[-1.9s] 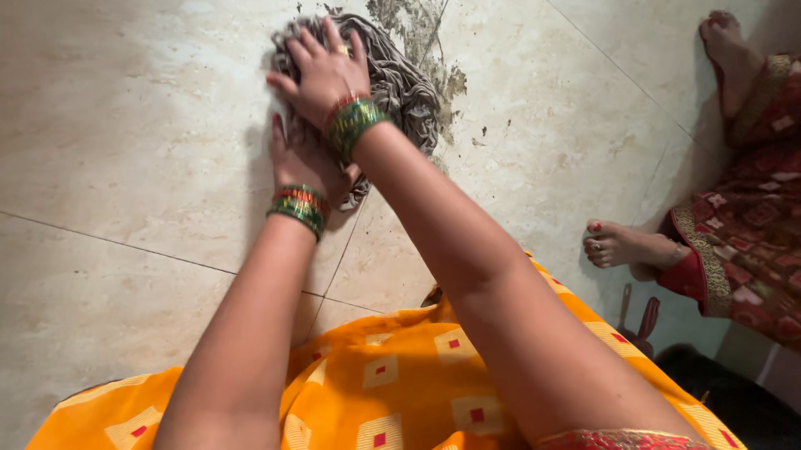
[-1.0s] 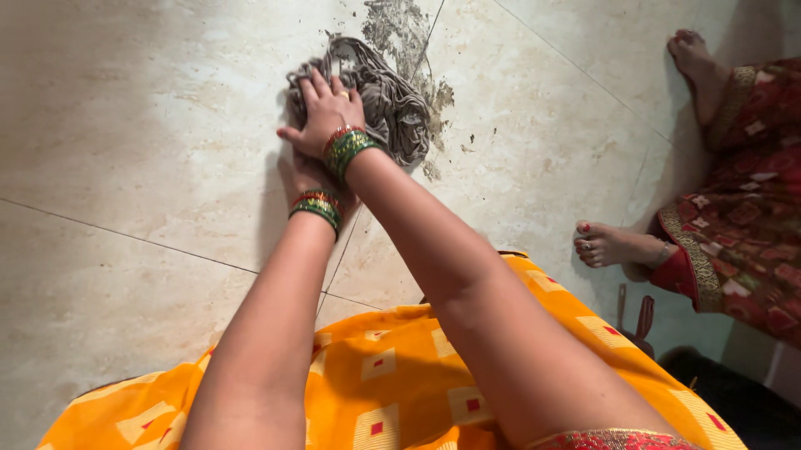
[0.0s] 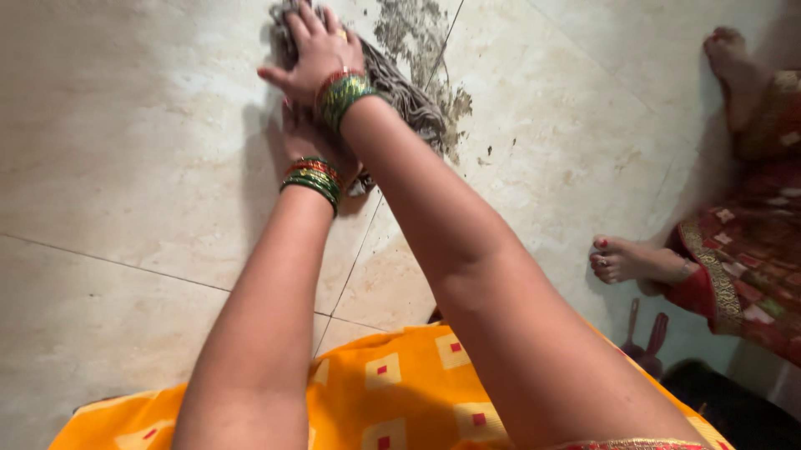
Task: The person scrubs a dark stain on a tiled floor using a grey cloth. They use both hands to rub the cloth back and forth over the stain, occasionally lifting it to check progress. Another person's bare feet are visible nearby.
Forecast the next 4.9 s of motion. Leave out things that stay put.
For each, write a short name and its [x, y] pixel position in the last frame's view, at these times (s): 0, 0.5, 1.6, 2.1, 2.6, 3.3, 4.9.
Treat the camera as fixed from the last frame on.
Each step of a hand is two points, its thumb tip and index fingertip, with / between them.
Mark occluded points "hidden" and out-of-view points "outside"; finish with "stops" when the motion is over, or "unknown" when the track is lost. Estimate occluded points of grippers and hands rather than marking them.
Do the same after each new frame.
grey cloth: [378, 90] [368, 127] [388, 56] [398, 100] [366, 90] [371, 91] [398, 70]
left hand: [364, 142]/[333, 81] [375, 258]/[334, 189] [351, 80]/[318, 13] [347, 147]/[336, 98] [357, 124]/[337, 71] [365, 124]/[347, 61] [378, 144]/[360, 95]
right hand: [260, 68]/outside [271, 195]/[274, 138] unknown

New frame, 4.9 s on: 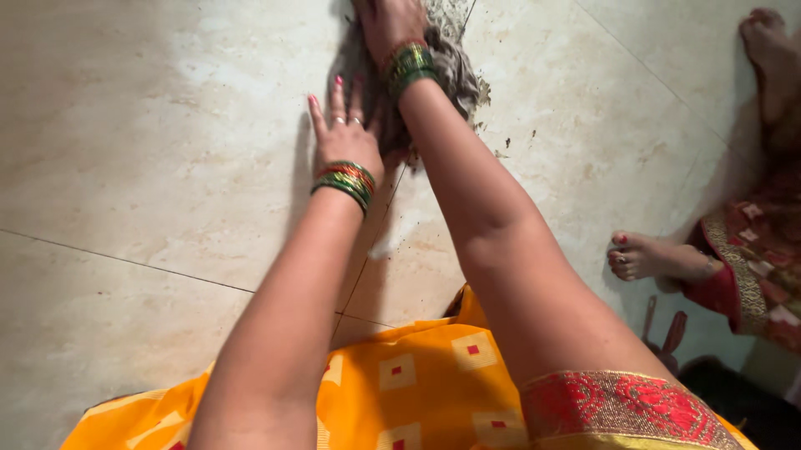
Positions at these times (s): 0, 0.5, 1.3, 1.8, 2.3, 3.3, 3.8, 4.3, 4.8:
grey cloth: [419, 75] [433, 186] [379, 205] [435, 127] [299, 270] [327, 248] [424, 82] [401, 249] [397, 105]
left hand: [399, 149]/[382, 101] [392, 256]/[394, 241] [259, 146]/[242, 108] [199, 147]/[165, 100] [150, 137]/[111, 96] [158, 151]/[118, 107] [146, 137]/[105, 95] [194, 136]/[165, 96] [218, 137]/[189, 98]
right hand: outside [390, 155]/[392, 138] [290, 261]/[250, 232] [364, 116]/[351, 80] [274, 265]/[235, 226] [222, 315]/[189, 308] [407, 88]/[395, 79] [347, 296]/[318, 268] [377, 124]/[363, 108]

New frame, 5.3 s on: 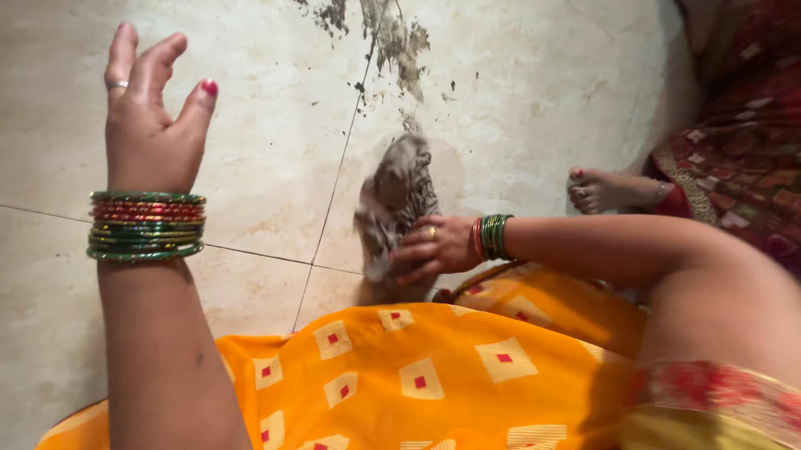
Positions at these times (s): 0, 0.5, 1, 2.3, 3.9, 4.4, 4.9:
grey cloth: [398, 206] [356, 113] [325, 160] [305, 193] [441, 151] [491, 209] [605, 121]
left hand: [210, 90]/[183, 45] [233, 88]/[210, 47] [219, 76]/[193, 34] [183, 70]/[143, 21] unknown
right hand: [425, 262]/[396, 274] [372, 155]/[344, 136] [321, 227]/[291, 229] [285, 284]/[252, 286] [517, 109]/[479, 67] [587, 197]/[541, 129] [761, 92]/outside

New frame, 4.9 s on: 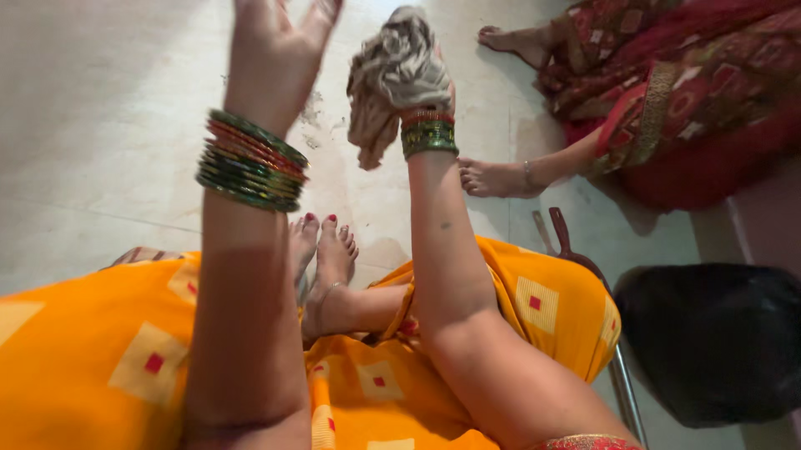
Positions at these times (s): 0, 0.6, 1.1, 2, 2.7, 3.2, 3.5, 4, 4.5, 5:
grey cloth: [394, 77] [384, 148] [379, 151] [395, 171] [345, 90] [376, 54] [412, 49] [408, 130] [399, 151] [340, 145]
left hand: outside [363, 32]/[348, 2] [337, 20]/outside [317, 54]/[302, 18] [317, 46]/outside [378, 74]/[356, 15] [437, 24]/[433, 20] [347, 70]/[335, 38] [292, 89]/[281, 61] [281, 77]/[264, 44]
right hand: [443, 34]/[404, 7] [411, 119]/[417, 129] [371, 176]/[386, 158] [354, 171]/[391, 154] [339, 89]/[356, 66] [422, 16]/[430, 6] [472, 15]/[476, 12] [433, 111]/[436, 109] [362, 166]/[378, 145] [321, 179]/[315, 149]

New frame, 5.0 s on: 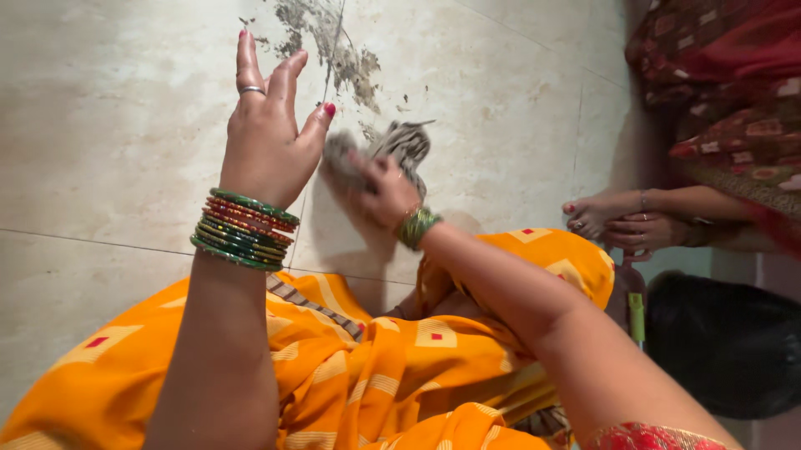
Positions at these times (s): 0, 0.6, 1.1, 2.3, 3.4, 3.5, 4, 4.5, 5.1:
grey cloth: [382, 156] [368, 103] [369, 113] [281, 87] [311, 173] [329, 148] [409, 153] [402, 131] [398, 125]
left hand: [327, 110]/[301, 54] [330, 85]/[295, 24] [304, 67]/[269, 4] [197, 69]/outside [232, 85]/[179, 14] [260, 98]/[213, 32] [354, 145]/[355, 93] [331, 155]/[320, 116] [329, 150]/[317, 109]
right hand: [356, 200]/[349, 161] [332, 120]/[337, 102] [335, 139]/[333, 123] [246, 113]/[241, 93] [271, 210]/[254, 189] [306, 181]/[291, 157] [407, 114]/[427, 67] [362, 184]/[357, 151] [329, 173]/[340, 138]

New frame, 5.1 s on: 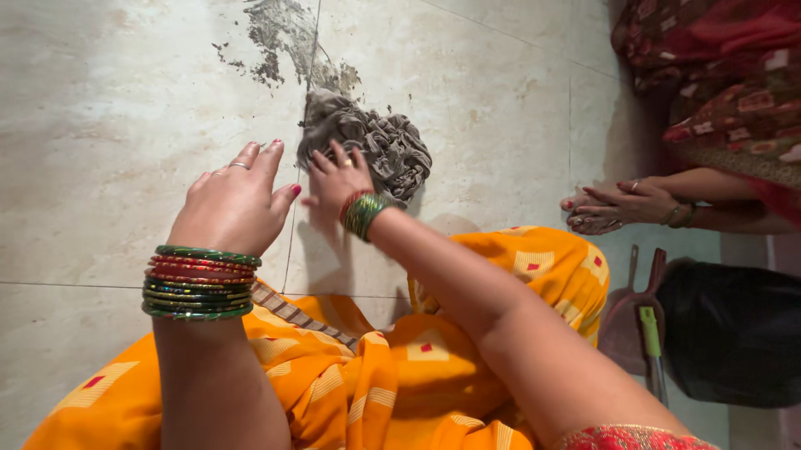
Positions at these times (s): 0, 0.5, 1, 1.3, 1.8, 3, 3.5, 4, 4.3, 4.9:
grey cloth: [369, 144] [367, 139] [363, 134] [360, 143] [357, 140] [358, 146] [351, 171] [360, 162] [359, 170] [356, 162]
left hand: [294, 187]/[276, 143] [288, 190]/[271, 145] [293, 189]/[279, 149] [285, 194]/[272, 157] [282, 189]/[269, 152] [277, 186]/[261, 146] [259, 188]/[242, 148] [256, 187]/[239, 144] [256, 181]/[241, 139] [252, 183]/[234, 141]
right hand: [303, 196]/[311, 157] [287, 178]/[301, 127] [283, 163]/[294, 111] [303, 205]/[305, 145] [293, 176]/[297, 113] [298, 204]/[296, 142] [311, 265]/[301, 205] [279, 222]/[281, 154] [278, 247]/[276, 182] [256, 210]/[255, 149]

